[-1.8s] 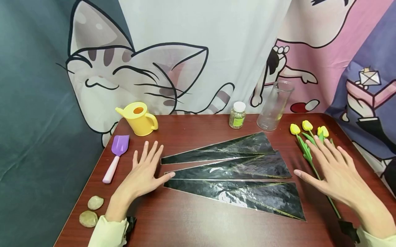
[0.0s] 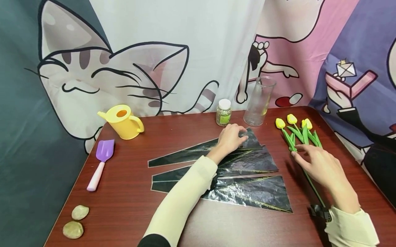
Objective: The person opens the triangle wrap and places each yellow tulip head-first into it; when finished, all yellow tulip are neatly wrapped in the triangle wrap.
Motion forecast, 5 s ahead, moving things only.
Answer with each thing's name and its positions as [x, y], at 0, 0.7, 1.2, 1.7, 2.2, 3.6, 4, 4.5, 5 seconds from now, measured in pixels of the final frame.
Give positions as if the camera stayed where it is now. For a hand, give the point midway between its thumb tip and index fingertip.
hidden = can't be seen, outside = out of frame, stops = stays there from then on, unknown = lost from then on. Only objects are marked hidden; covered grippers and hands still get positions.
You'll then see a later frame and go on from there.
yellow tulip: [296, 152] [296, 152] [296, 152] [296, 152] [296, 152] [296, 152] [293, 157] [289, 156] [288, 156]
black triangular plastic wrap: [207, 148] [207, 149] [207, 148] [207, 147] [206, 147] [199, 149] [199, 148] [200, 148] hidden
right hand: [295, 152] [303, 156] [305, 158] [304, 156] [304, 157] [299, 161] [295, 159] [288, 157] [288, 155]

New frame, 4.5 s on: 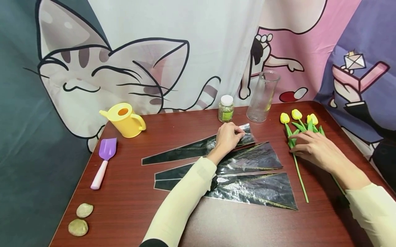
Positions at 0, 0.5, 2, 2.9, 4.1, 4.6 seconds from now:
yellow tulip: [294, 154] [292, 153] [294, 141] [301, 134] [281, 132] [255, 135]
right hand: [293, 154] [293, 152] [289, 143] [299, 137] [277, 135] [254, 137]

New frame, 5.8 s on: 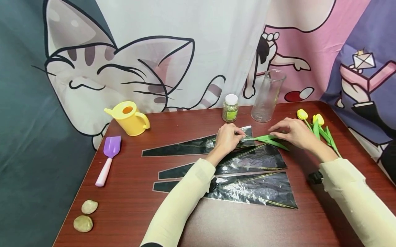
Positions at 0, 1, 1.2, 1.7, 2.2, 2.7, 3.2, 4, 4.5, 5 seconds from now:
yellow tulip: [259, 139] [259, 139] [258, 138] [255, 138] [244, 140] [235, 142] stops
right hand: [272, 133] [286, 139] [285, 139] [284, 139] [270, 140] [260, 140] [259, 140] [282, 135] [286, 138] [278, 139]

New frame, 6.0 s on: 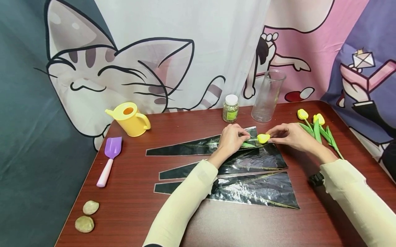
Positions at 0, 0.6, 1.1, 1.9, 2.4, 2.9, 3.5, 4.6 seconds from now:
yellow tulip: [229, 143] [229, 143] [227, 142] [216, 142] stops
left hand: [250, 137] [250, 137] [251, 137] [252, 135] [251, 133] [251, 131] [250, 131] [271, 155]
right hand: [270, 139] [271, 138] [269, 137] [260, 138] [264, 136] [269, 137] [274, 137] [325, 135]

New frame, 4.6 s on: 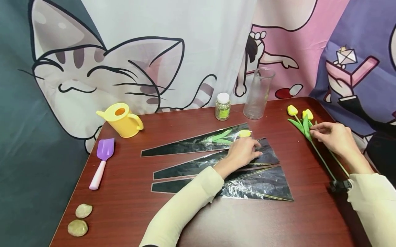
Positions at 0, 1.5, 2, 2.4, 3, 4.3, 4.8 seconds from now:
yellow tulip: [311, 141] [297, 143] [291, 143] [291, 143] [301, 140] [288, 143] [289, 143]
black triangular plastic wrap: [220, 162] [218, 162] [214, 161] [212, 156] [207, 158] [205, 166] [207, 161]
black triangular plastic wrap: [230, 185] [230, 185] [226, 185] [221, 184] [219, 183] [219, 183] [217, 178]
left hand: [263, 151] [259, 153] [255, 153] [254, 151] [246, 150] [245, 148] [245, 152]
right hand: [313, 130] [298, 145] [292, 148] [288, 148] [300, 146] [286, 149] [288, 148]

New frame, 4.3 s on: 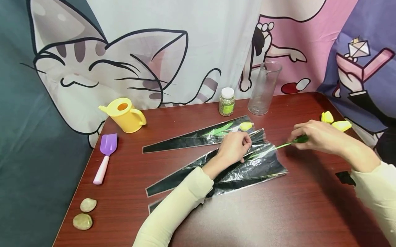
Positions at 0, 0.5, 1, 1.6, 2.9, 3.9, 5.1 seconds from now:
yellow tulip: [296, 141] [296, 140] [320, 132] [316, 130] [310, 134] [277, 139] [269, 146]
black triangular plastic wrap: [209, 163] [211, 158] [202, 161] [201, 160] [200, 156] [203, 155] [204, 156]
black triangular plastic wrap: [223, 180] [221, 175] [215, 178] stops
left hand: [250, 145] [250, 149] [241, 150] [242, 149] [240, 145] [246, 145] [245, 147]
right hand: [293, 146] [294, 145] [318, 136] [312, 136] [306, 138] [275, 142] [278, 141]

